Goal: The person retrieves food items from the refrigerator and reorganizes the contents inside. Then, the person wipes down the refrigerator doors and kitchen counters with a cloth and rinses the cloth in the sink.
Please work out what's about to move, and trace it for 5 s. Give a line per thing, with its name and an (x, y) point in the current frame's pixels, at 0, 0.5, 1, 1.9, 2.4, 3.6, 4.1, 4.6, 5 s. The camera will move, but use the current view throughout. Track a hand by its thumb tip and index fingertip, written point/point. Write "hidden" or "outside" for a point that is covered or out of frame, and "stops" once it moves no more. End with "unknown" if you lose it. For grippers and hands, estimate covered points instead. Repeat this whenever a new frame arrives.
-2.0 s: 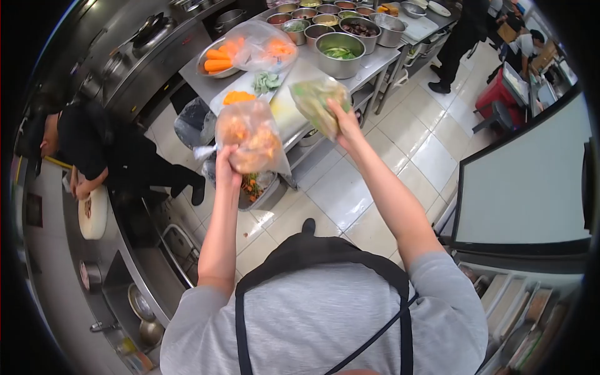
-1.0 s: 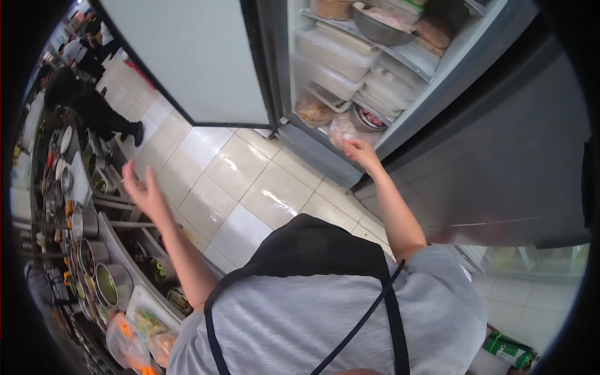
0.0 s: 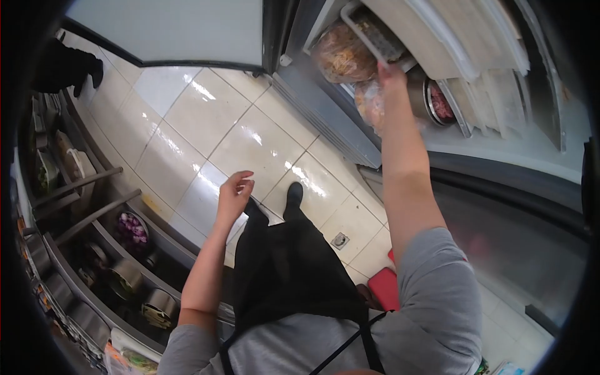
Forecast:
white plastic tray of shrimp: (374, 34) (304, 117) (251, 164) (244, 160) (246, 164) (246, 161) (246, 159) (302, 104) (353, 49)
left hand: (251, 180)/(251, 172) (245, 128)/(254, 118) (221, 177)/(222, 169) (219, 183)/(219, 176) (221, 189)/(221, 184) (221, 188)/(220, 180) (220, 189)/(218, 177) (263, 131)/(267, 119) (360, 43)/(350, 45)
right hand: (390, 59)/(388, 56) (345, 140)/(343, 134) (336, 59)/(344, 51) (363, 5)/outside (391, 16)/(402, 9) outside outside (408, 51)/(405, 45) (408, 212)/(410, 202)

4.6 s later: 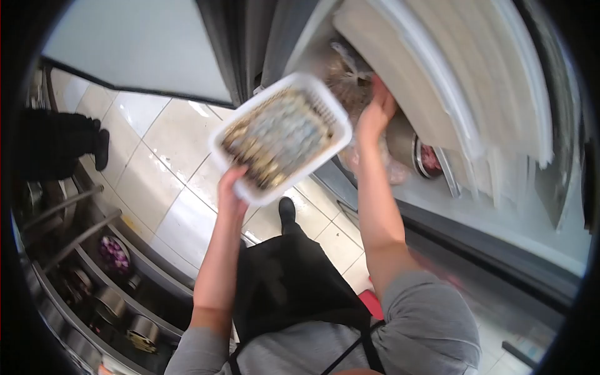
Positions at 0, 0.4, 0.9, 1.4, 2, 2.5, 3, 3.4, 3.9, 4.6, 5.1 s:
white plastic tray of shrimp: (279, 138) (329, 81) (390, 100) (390, 100) (390, 100) (390, 100) (390, 100) hidden hidden hidden hidden
steel bowl of white fish fillets: hidden hidden (570, 88) (570, 88) (570, 88) hidden (568, 91) hidden (567, 91) (538, 49) (498, 28)
plastic pack of pinkish frozen meat: hidden hidden (572, 111) (572, 111) (572, 111) (572, 111) (572, 111) (560, 123) (549, 123) (576, 137) hidden
left hand: (242, 164)/(246, 152) (336, 77)/(326, 77) (360, 204)/(348, 181) (578, 169)/(563, 153) unknown
right hand: (382, 84)/(379, 77) (381, 237)/(382, 229) (585, 176)/(583, 165) (557, 119)/(558, 114) unknown

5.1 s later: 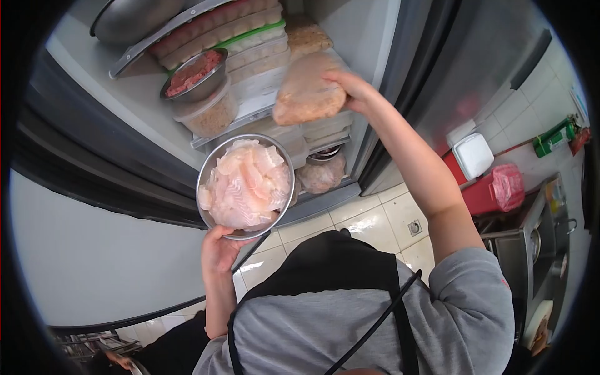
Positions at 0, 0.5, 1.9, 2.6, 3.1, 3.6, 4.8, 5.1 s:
steel bowl of white fish fillets: (246, 186) (260, 173) (262, 162) (255, 164) (255, 175) (281, 205) hidden hidden
plastic pack of pinkish frozen meat: (309, 91) (278, 98) (274, 88) (274, 88) (269, 84) (437, 279) outside outside
left hand: (229, 224)/(236, 204) (243, 210)/(253, 193) (256, 203)/(256, 192) (249, 205)/(253, 193) (239, 208)/(246, 194) (245, 226)/(264, 201) unknown
right hand: (317, 70)/(314, 73) (298, 72)/(303, 73) unknown

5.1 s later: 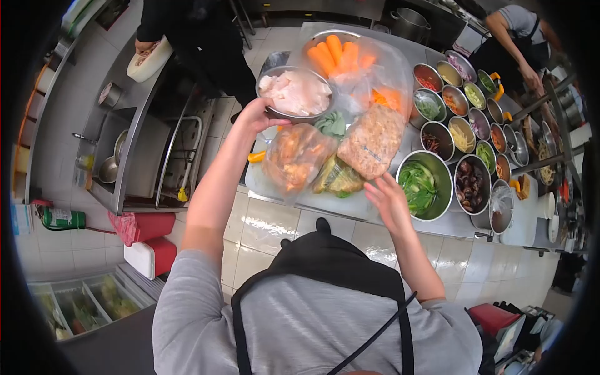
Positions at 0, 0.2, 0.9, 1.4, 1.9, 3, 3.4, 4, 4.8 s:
steel bowl of white fish fillets: (294, 94) (306, 94) (191, 166) hidden hidden hidden hidden hidden hidden
left hand: (275, 100)/(281, 96) (285, 103)/(292, 103) (165, 249)/(164, 243) outside outside outside outside outside outside
right hand: (381, 178)/(378, 169) (384, 189)/(378, 180) (168, 228)/(164, 220) (180, 355)/(179, 354) outside outside outside outside outside

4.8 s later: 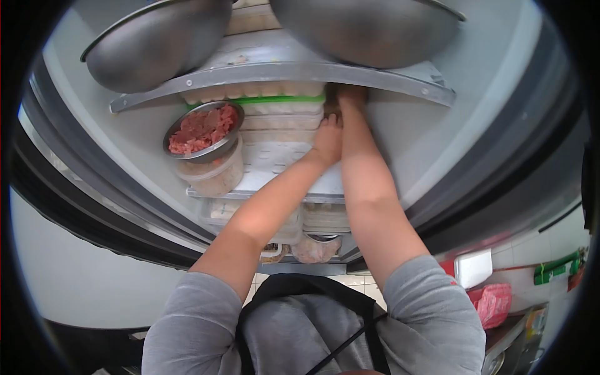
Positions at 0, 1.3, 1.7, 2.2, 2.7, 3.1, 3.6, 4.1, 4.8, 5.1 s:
white plastic tray of shrimp: (271, 250) (271, 250) (271, 250) (271, 250) (271, 250) (271, 250) (271, 250) (249, 280) (251, 332) (252, 330)
plastic pack of pale frozen meat: (335, 105) (360, 103) (363, 114) (310, 222) (247, 327) (253, 328) (297, 282) (311, 282) (275, 223) hidden
left hand: (350, 132)/(348, 118) (357, 101)/(347, 91) (364, 119)/(354, 110) (256, 210)/(260, 198) (214, 325)/(221, 311) (221, 317)/(231, 313) (259, 252)/(261, 252) (243, 289)/(242, 287) (252, 350)/(250, 350) (252, 349)/(249, 345)
right hand: (341, 70)/(347, 61) (368, 103)/(368, 90) (369, 127)/(380, 110) (376, 257)/(365, 246) (273, 317)/(267, 302) (271, 314)/(268, 311) (314, 283)/(313, 278) (325, 280)/(325, 275) (287, 219)/(282, 215) (269, 197)/(269, 193)

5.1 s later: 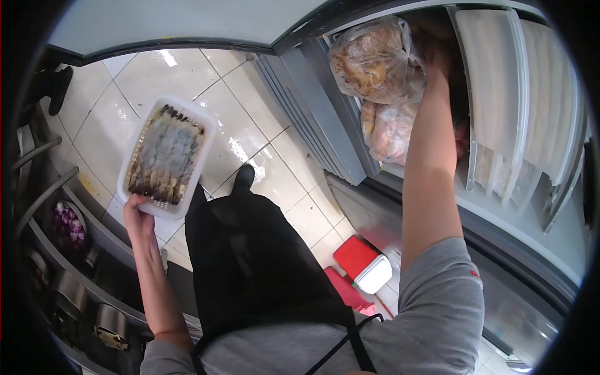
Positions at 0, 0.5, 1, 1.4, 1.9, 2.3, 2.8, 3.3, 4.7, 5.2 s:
white plastic tray of shrimp: (169, 157) (216, 153) (376, 8) (400, 42) stops
left hand: (142, 196)/(140, 182) (136, 210)/(146, 182) outside unknown
right hand: (436, 38)/(437, 36) (389, 175)/(393, 162) (349, 319)/(350, 320) (381, 330)/(389, 323) outside/(194, 341) outside/(92, 354) unknown

